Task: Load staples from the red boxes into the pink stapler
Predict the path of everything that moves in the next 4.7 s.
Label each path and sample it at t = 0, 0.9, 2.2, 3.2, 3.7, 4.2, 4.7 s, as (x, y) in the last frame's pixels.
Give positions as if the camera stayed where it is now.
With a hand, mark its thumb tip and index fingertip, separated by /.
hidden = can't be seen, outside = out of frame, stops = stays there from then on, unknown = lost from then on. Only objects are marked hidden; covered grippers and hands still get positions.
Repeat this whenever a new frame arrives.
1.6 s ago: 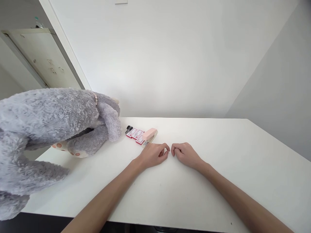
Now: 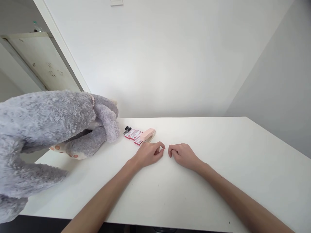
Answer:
left hand: (161, 151)/(163, 150) (161, 152)/(164, 152) (161, 152)/(164, 152) (161, 152)/(164, 152) (162, 152)/(164, 153) (162, 152)/(164, 152) (159, 144)/(161, 143)

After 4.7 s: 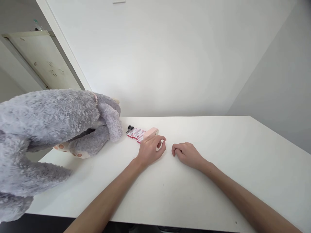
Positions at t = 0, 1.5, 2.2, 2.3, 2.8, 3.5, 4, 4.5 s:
pink stapler: (151, 133) (164, 139) (169, 141) (170, 141) (170, 144) stops
left hand: (163, 143)/(164, 142) (160, 145)/(156, 134) (169, 145)/(167, 145) (171, 146)/(168, 145) (173, 149)/(171, 148) (174, 150)/(174, 151) stops
right hand: (179, 151)/(176, 157) (183, 146)/(179, 151) (174, 145)/(172, 135) (172, 146)/(171, 136) (171, 148)/(169, 142) (171, 147)/(171, 142) (172, 146)/(172, 141) (174, 142)/(174, 138)

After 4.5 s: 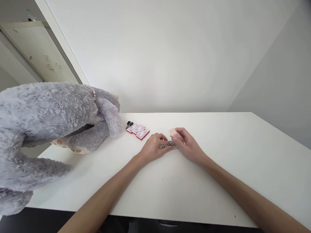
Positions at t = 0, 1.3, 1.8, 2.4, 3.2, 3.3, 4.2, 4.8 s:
red and white staple box: (143, 133) (143, 133) (143, 133) (143, 133) hidden hidden (162, 130) (167, 135)
left hand: (174, 147)/(174, 148) (167, 143)/(167, 138) (165, 139)/(164, 132) (160, 141)/(157, 125) (149, 138)/(151, 125) (148, 137)/(151, 126) (162, 135)/(165, 124) (168, 140)/(168, 129)
right hand: (174, 138)/(173, 134) (192, 125)/(191, 120) (190, 130)/(190, 126) (189, 133)/(188, 128) (189, 130)/(190, 126) (189, 130)/(190, 126) (186, 133)/(182, 128) (179, 140)/(173, 134)

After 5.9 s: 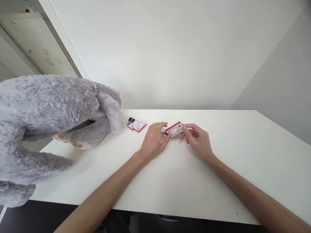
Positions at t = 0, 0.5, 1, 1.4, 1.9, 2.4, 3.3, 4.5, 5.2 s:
red and white staple box: (174, 129) (177, 126) (173, 129) (173, 129) (173, 129) (173, 130) (174, 130) (181, 126) (178, 130)
left hand: (170, 135)/(168, 124) (167, 134)/(168, 125) (165, 134)/(169, 126) (167, 134)/(169, 126) (170, 137)/(170, 127) (167, 135)/(170, 127) (168, 139)/(171, 128) (173, 139)/(173, 130) (175, 139)/(173, 130)
right hand: (184, 128)/(181, 130) (189, 125)/(185, 126) (186, 132)/(181, 132) (186, 131)/(181, 132) (186, 132)/(181, 133) (186, 132)/(180, 132) (186, 131)/(181, 132) (190, 123)/(188, 126) (187, 125)/(184, 122)

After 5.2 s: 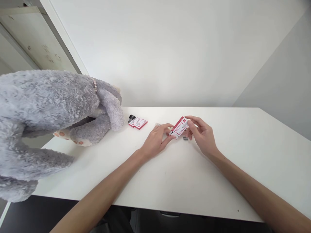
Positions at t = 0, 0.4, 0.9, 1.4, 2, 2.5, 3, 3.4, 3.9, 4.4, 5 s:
red and white staple box: (179, 127) (177, 130) (177, 129) (177, 130) (151, 118) (150, 124) stops
strip of metal staples: (185, 138) (185, 138) (185, 138) (185, 138) (185, 138) (185, 138) (185, 138) (185, 137) (178, 135) (176, 136) (176, 131)
left hand: (175, 137)/(174, 127) (175, 137)/(174, 128) (174, 136)/(172, 126) (175, 137)/(172, 127) (149, 118)/(149, 116) (149, 123)/(147, 119) (152, 126)/(148, 120) (154, 125)/(158, 119) (169, 136)/(172, 132) (176, 139)/(176, 138) (175, 131)/(175, 133)
right hand: (188, 122)/(184, 119) (185, 124)/(180, 123) (185, 125)/(180, 122) (184, 126)/(179, 124) (183, 129)/(181, 131) (190, 133)/(189, 137) (189, 138)/(185, 137) (188, 139)/(182, 138) (181, 137)/(179, 138) (178, 137)/(176, 140) (177, 132)/(174, 133)

